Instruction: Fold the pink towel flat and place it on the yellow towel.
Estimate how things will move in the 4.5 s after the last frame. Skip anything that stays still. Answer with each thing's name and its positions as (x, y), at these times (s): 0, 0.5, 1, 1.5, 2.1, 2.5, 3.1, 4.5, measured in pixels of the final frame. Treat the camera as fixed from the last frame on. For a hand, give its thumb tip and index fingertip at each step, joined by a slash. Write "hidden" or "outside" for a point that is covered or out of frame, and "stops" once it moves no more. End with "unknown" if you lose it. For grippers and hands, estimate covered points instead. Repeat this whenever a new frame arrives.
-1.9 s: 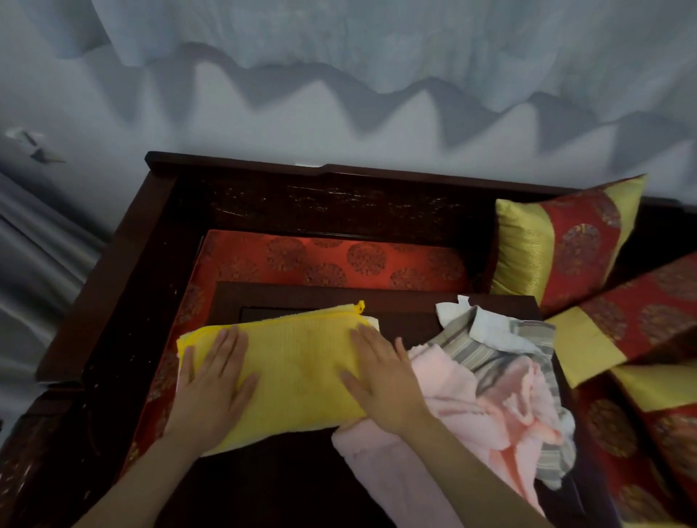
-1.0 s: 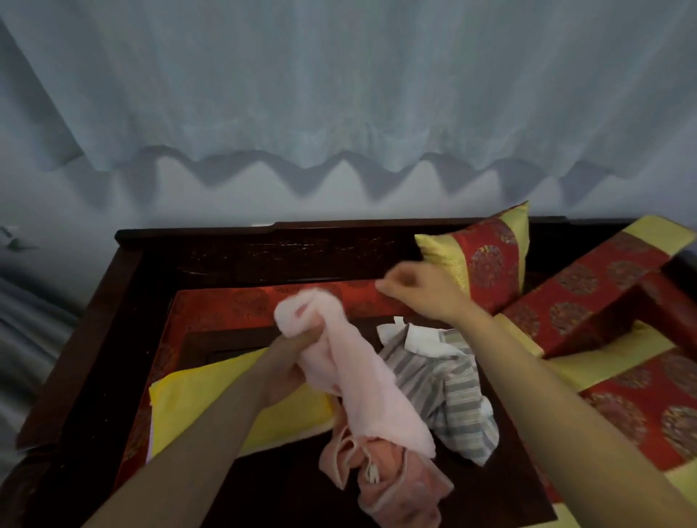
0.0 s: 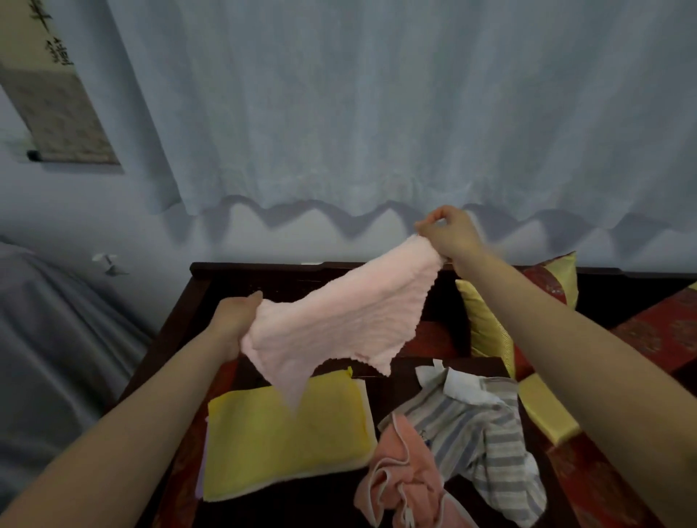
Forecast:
light pink scalloped towel: (343, 316) (333, 297) (322, 443) (323, 440) (318, 397) (320, 434) (320, 437) (298, 280)
left hand: (263, 293)/(267, 307) (224, 266)/(235, 257) (237, 509)/(243, 507) (274, 360)/(273, 357) (254, 347)/(248, 344) (250, 382)/(251, 379) (265, 384)/(267, 379) (212, 218)/(205, 213)
right hand: (414, 223)/(426, 226) (429, 262)/(432, 242) (416, 501)/(407, 492) (369, 352)/(373, 345) (382, 351)/(389, 336) (371, 380)/(373, 383) (367, 388)/(363, 371) (388, 254)/(366, 240)

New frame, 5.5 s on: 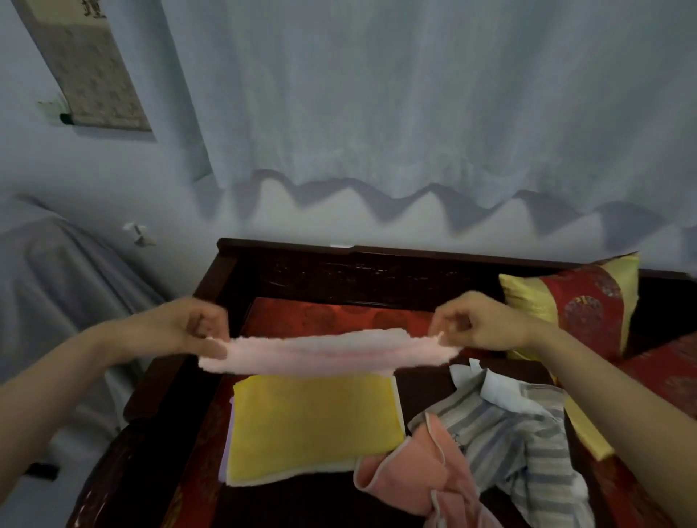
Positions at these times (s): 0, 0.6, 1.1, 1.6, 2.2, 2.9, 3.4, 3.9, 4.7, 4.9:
light pink scalloped towel: (327, 353) (321, 366) (319, 366) (297, 349) (304, 387) (314, 410) (320, 431) stops
salmon pink white-trimmed towel: (427, 479) (427, 479) (427, 479) (427, 479) (427, 479) (427, 479) (457, 496) (469, 448) (457, 421) (437, 426)
left hand: (229, 359)/(225, 351) (258, 348)/(256, 348) (276, 359)/(270, 355) (259, 340)/(247, 346) (254, 376)/(246, 375) (231, 376)/(222, 361) (407, 448)/(395, 412) (435, 408)/(442, 402) (428, 423)/(435, 435) (398, 383)/(407, 387)
right hand: (440, 343)/(429, 340) (398, 344)/(392, 339) (373, 363)/(376, 361) (362, 378)/(352, 365) (371, 383)/(374, 357) (434, 433)/(443, 431) (458, 442)/(461, 443) (499, 392)/(504, 374) (483, 339)/(465, 337) (474, 337)/(469, 331)

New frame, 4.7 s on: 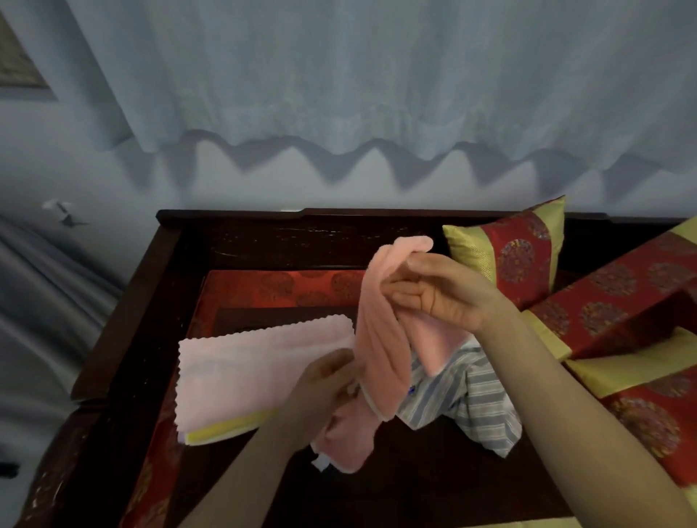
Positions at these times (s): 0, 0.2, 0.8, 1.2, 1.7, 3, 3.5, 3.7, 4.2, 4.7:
salmon pink white-trimmed towel: (383, 348) (369, 356) (314, 224) (267, 194) (286, 396) (292, 384) (292, 371) (291, 381) (294, 386) (295, 374)
left hand: (364, 356)/(370, 366) (333, 324)/(341, 326) (165, 63)/(166, 74) (103, 111)/(120, 118) (186, 459)/(168, 470) (244, 324)/(241, 317) (249, 297)/(247, 299) (251, 318)/(246, 314) (255, 321)/(256, 313) (252, 304)/(250, 297)
right hand: (402, 271)/(388, 272) (403, 275)/(398, 270) (413, 85)/(423, 52) (401, 153)/(406, 126) (369, 429)/(353, 422) (341, 321)/(334, 321) (346, 307)/(345, 306) (352, 307)/(351, 296) (352, 305)/(349, 305) (357, 295)/(355, 294)

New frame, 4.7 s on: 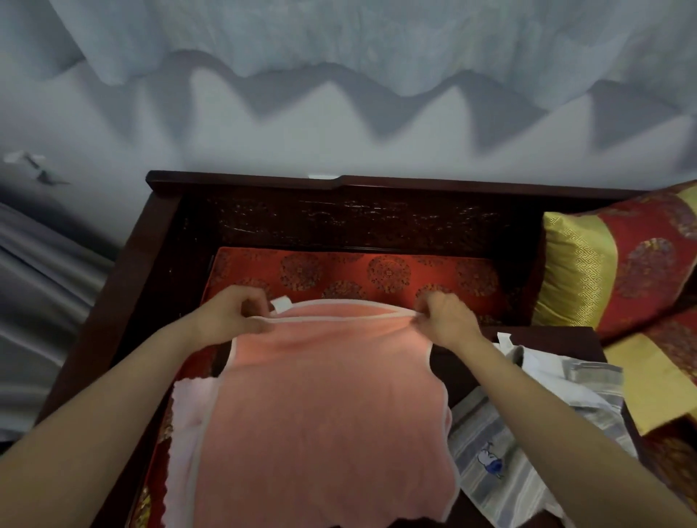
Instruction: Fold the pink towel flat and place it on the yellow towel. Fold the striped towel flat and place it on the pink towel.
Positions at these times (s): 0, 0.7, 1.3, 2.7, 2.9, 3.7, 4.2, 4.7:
salmon pink white-trimmed towel: (327, 414) hidden hidden (311, 449) (311, 449) (259, 500) (312, 486) (312, 486)
gray and white striped towel: (523, 435) (523, 435) (523, 435) (523, 435) (523, 435) (523, 435) (554, 445) (522, 483)
right hand: (420, 318)/(416, 313) (653, 91)/(629, 106) outside (423, 370)/(425, 370) (407, 357)/(424, 354) (386, 384)/(398, 386) (472, 448)/(488, 423) (475, 482)/(487, 502)

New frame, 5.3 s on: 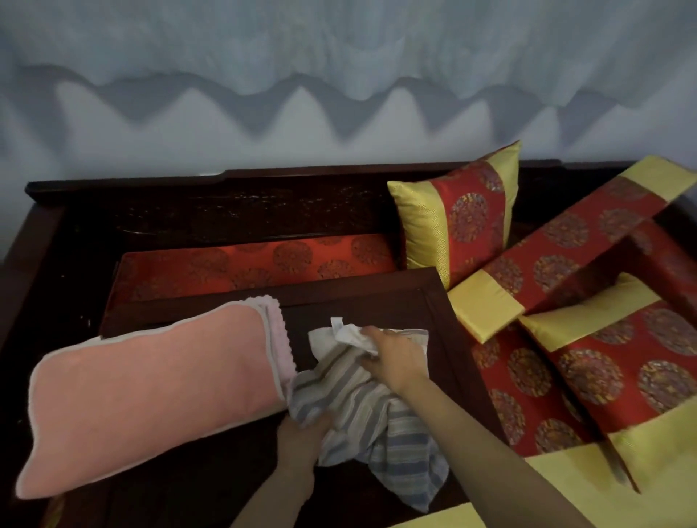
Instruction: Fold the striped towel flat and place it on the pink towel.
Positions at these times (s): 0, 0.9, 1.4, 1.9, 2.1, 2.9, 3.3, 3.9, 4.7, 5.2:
gray and white striped towel: (368, 408) (408, 62) (387, 394) (371, 388) (372, 360) (377, 354) (388, 334) (390, 323) (386, 251) (432, 212)
left hand: (333, 414)/(321, 409) outside unknown
right hand: (361, 354)/(361, 331) outside (484, 415)/(472, 419) (428, 341)/(419, 350) (436, 280)/(430, 298) (437, 294)/(434, 307) (463, 290)/(463, 306) (433, 268)/(436, 273) (484, 195)/(483, 201) (542, 226)/(544, 228)

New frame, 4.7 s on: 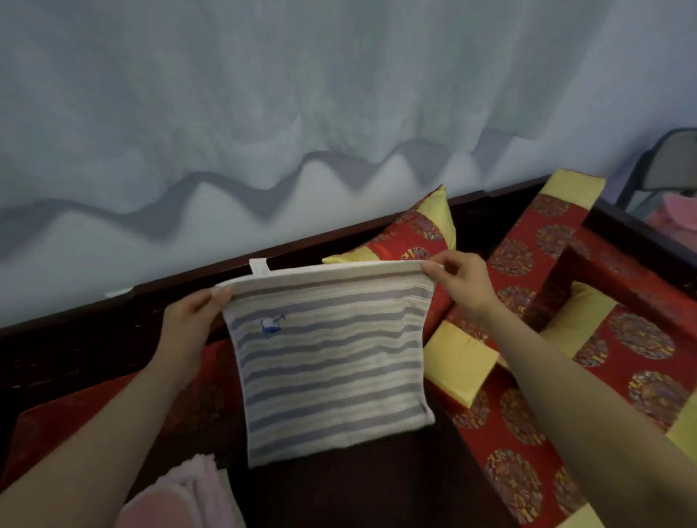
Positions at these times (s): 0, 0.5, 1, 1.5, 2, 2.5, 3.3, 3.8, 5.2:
gray and white striped towel: (332, 359) (369, 324) outside (379, 516) (381, 513) (385, 517) (372, 481) (399, 460) outside
left hand: (230, 288)/(239, 288) (247, 348)/(250, 341) outside outside outside (297, 513)/(311, 524) (291, 481)/(283, 472) (324, 487)/(318, 452) outside
right hand: (424, 263)/(424, 269) (496, 304)/(499, 307) outside (435, 422)/(454, 424) (463, 401)/(458, 409) outside (431, 446)/(448, 424) (421, 415)/(431, 393) outside/(137, 516)

